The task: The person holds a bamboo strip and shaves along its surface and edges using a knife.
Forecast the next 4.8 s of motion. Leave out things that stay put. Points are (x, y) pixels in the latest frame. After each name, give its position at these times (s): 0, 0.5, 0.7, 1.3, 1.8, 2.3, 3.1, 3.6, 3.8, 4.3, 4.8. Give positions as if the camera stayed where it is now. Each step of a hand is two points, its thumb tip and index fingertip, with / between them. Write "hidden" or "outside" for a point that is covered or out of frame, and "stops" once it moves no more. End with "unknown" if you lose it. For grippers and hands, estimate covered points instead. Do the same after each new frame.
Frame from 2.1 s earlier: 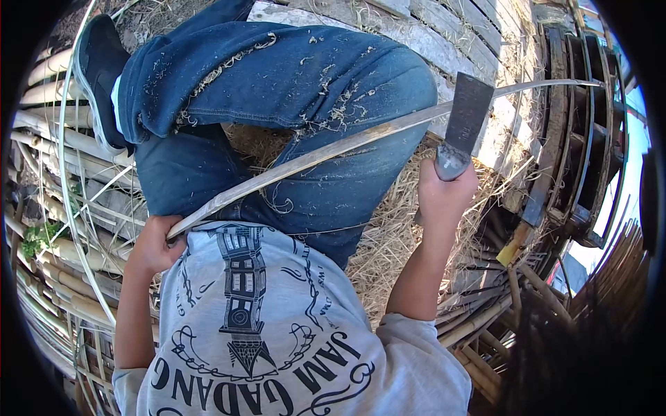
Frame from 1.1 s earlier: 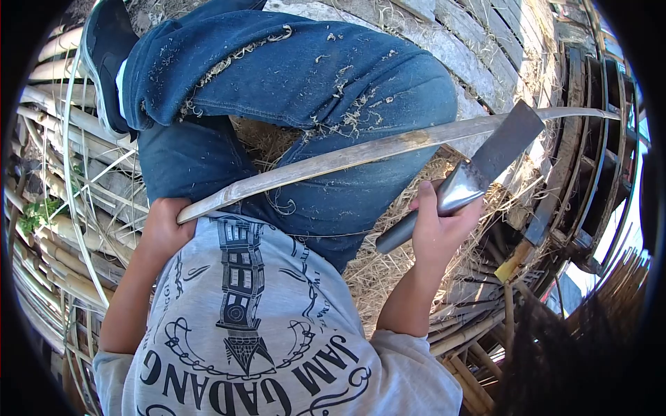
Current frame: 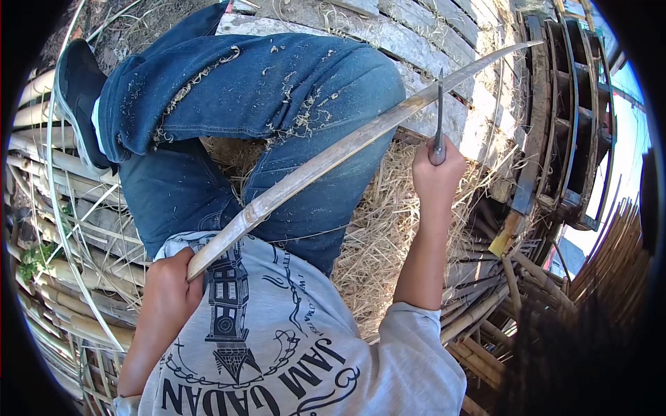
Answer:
long bamboo strip: (390, 120) (394, 117) (385, 116) (378, 119) (370, 100) (358, 125) (407, 120) (441, 77) (449, 64) (423, 89) (396, 90)
broad-bladed steel knife: (438, 133) (450, 118) (393, 138) (478, 122) (406, 117) (379, 147) (458, 124) (516, 99) (532, 94) (493, 111) (458, 85)
left hand: (194, 266)/(192, 267) (191, 276)/(188, 277) (195, 270)/(189, 272) (188, 274)/(182, 273) (186, 268)/(184, 262) (179, 270)/(178, 257) (177, 258)/(168, 251) (187, 215)/(160, 209) (191, 221)/(172, 209) (208, 233)/(198, 242) (198, 222)/(190, 222)
right hand: (413, 154)/(421, 153) (428, 141)/(434, 140) (399, 148)/(408, 135) (465, 144)/(466, 146) (420, 124)/(431, 119) (408, 163)/(420, 158) (441, 120)/(440, 114) (490, 75)/(495, 58) (505, 69)/(513, 48) (464, 97)/(471, 71) (433, 79)/(430, 78)

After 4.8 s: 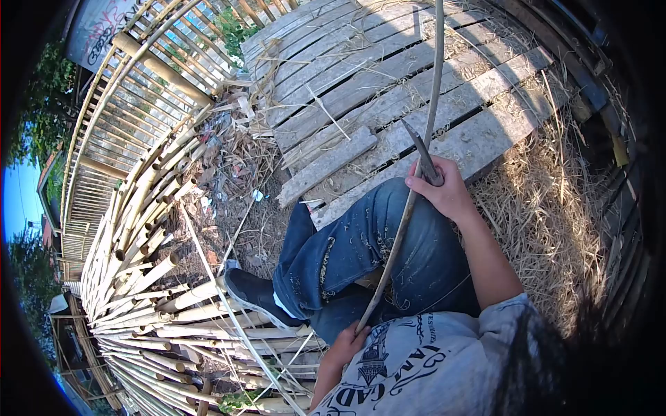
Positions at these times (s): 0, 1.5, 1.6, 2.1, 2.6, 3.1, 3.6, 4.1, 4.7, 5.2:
long bamboo strip: (415, 187) (428, 185) (432, 175) (442, 160) (426, 172) (417, 177) (409, 167) (417, 168) (409, 171) (416, 157)
broad-bladed steel knife: (425, 161) (454, 169) (450, 169) (438, 231) (507, 136) (468, 146) (426, 189) (431, 210) (416, 213) (508, 128)
left hand: (370, 328)/(366, 330) (377, 326)/(373, 321) (376, 325)/(371, 321) (372, 325)/(366, 320) (368, 328)/(365, 324) (365, 322)/(359, 323) (365, 322)/(365, 316) stops
right hand: (408, 181)/(411, 176) (428, 181)/(431, 184) (429, 183)/(434, 188) (445, 234)/(459, 228) (511, 152)/(517, 153) (472, 162)/(480, 160) (441, 174)/(451, 164) (450, 207)/(455, 193) (439, 205)/(444, 193) (506, 145)/(512, 148)

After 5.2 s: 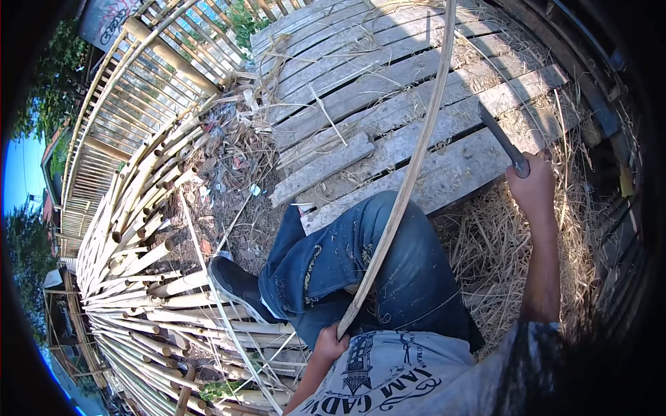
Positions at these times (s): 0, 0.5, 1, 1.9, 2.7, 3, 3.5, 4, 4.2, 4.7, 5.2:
long bamboo strip: (414, 168) (425, 175) (421, 180) (441, 175) (434, 194) (440, 193) (453, 210) (442, 196) (439, 189) stops
broad-bladed steel knife: (511, 151) (482, 132) (431, 229) (578, 155) (447, 194) (443, 204) (451, 229) (438, 223) (437, 222) (456, 184) (463, 156)
left hand: (345, 335)/(346, 325) (348, 339)/(347, 327) (348, 338)/(347, 326) (350, 342)/(349, 333) (345, 340)/(333, 342) (346, 338)/(333, 341) (347, 346)/(338, 351) (360, 333)/(353, 347) (364, 341)/(358, 352) (364, 343)/(364, 350) (360, 342)/(356, 352)
right hand: (507, 169)/(513, 173) (484, 156)/(490, 158) (452, 227)/(457, 214) (569, 176)/(576, 178) (443, 205)/(445, 221) (441, 213)/(448, 229) (443, 248)/(447, 253) (451, 231)/(453, 220) (448, 221)/(454, 211) (468, 193)/(472, 177) (474, 188)/(479, 172)

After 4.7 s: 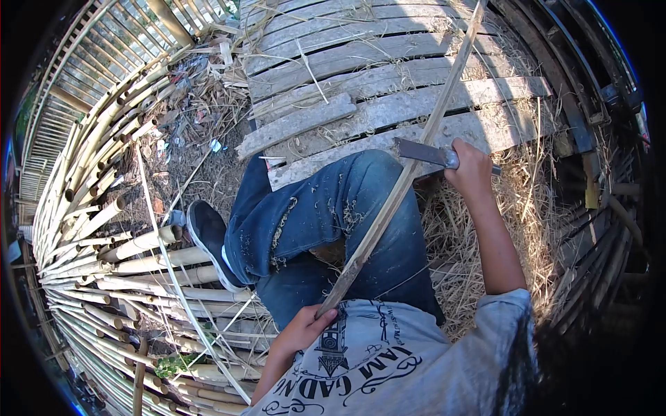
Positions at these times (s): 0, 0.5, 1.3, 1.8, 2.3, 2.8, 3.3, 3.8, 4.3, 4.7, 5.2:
long bamboo strip: (417, 161) (415, 159) (420, 154) (411, 166) (406, 162) (405, 162) (399, 163) (392, 159) (388, 170) (384, 170) (386, 148)
broad-bladed steel knife: (437, 156) (448, 132) (468, 120) (401, 195) (411, 176) (454, 105) (406, 192) (415, 210) (431, 148) (396, 202) (385, 186)
left hand: (335, 311)/(333, 319) (329, 310)/(324, 322) (321, 309)/(318, 321) (329, 294)/(322, 312) (343, 294)/(338, 308) (328, 310)/(323, 323) (329, 296)/(326, 312) (329, 294)/(328, 311) (334, 299)/(332, 313) (334, 286)/(331, 302) (352, 246)/(348, 268)
right hand: (448, 167)/(455, 152) (453, 164)/(461, 149) (473, 142)/(475, 135) (418, 206)/(421, 192) (421, 175)/(430, 166) (459, 129)/(462, 123) (411, 231)/(414, 204) (416, 231)/(428, 232) (441, 167)/(447, 166) (419, 210)/(425, 204) (418, 191)/(424, 183)

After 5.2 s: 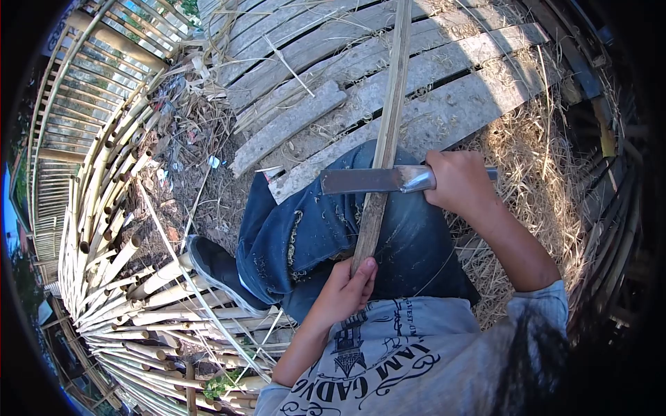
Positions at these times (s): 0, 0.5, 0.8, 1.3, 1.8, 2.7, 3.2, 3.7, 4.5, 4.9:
long bamboo strip: (388, 137) (381, 134) (388, 134) (394, 130) (389, 131) (404, 131) (405, 135) (407, 144) (402, 154) (406, 152)
broad-bladed steel knife: (395, 179) (400, 149) (462, 66) (418, 173) (398, 181) (418, 176) (421, 151) (471, 91) (408, 188) (421, 145)
left hand: (370, 256)/(370, 279) (377, 258)/(377, 280) (372, 286)/(369, 306) (368, 272)/(365, 286) (370, 275)/(369, 279) (375, 289)/(376, 300) (373, 292)/(373, 297) (369, 301)/(365, 304) (377, 291)/(377, 300) (360, 292)/(358, 298)
right hand: (433, 179)/(438, 169) (430, 152)/(434, 140) (479, 89)/(484, 87) (443, 181)/(447, 174) (425, 181)/(430, 166) (446, 181)/(452, 174) (443, 161)/(448, 156) (479, 120)/(485, 121) (431, 186)/(437, 181) (433, 178)/(444, 175)

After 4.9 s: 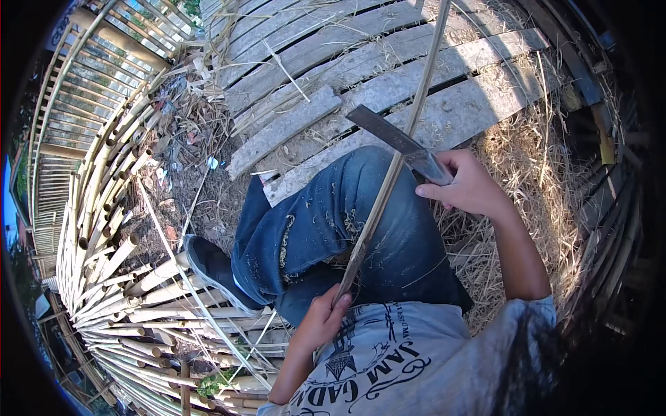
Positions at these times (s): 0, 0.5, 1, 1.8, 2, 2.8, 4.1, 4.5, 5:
long bamboo strip: (399, 158) (422, 152) (431, 179) (435, 172) (439, 162) (439, 147) (444, 171) (432, 170) (422, 164)
broad-bladed steel knife: (411, 152) (417, 176) (447, 200) (451, 193) (431, 212) (409, 232) (420, 220) (420, 225) (415, 222)
left hand: (349, 296)/(347, 302) (342, 299)/(335, 301) (335, 312)/(331, 304) (333, 310)/(331, 305) (333, 309)/(332, 305) (333, 307)/(326, 307) (354, 299)/(339, 296) (370, 291)/(358, 293) (379, 283)/(372, 297)
right hand: (422, 185)/(435, 182) (425, 205)/(428, 203) (438, 222)/(442, 239) (439, 220)/(445, 232) (428, 238)/(436, 242) (407, 250)/(421, 246) (420, 245)/(424, 243) (420, 248)/(436, 249) (435, 229)/(443, 217)

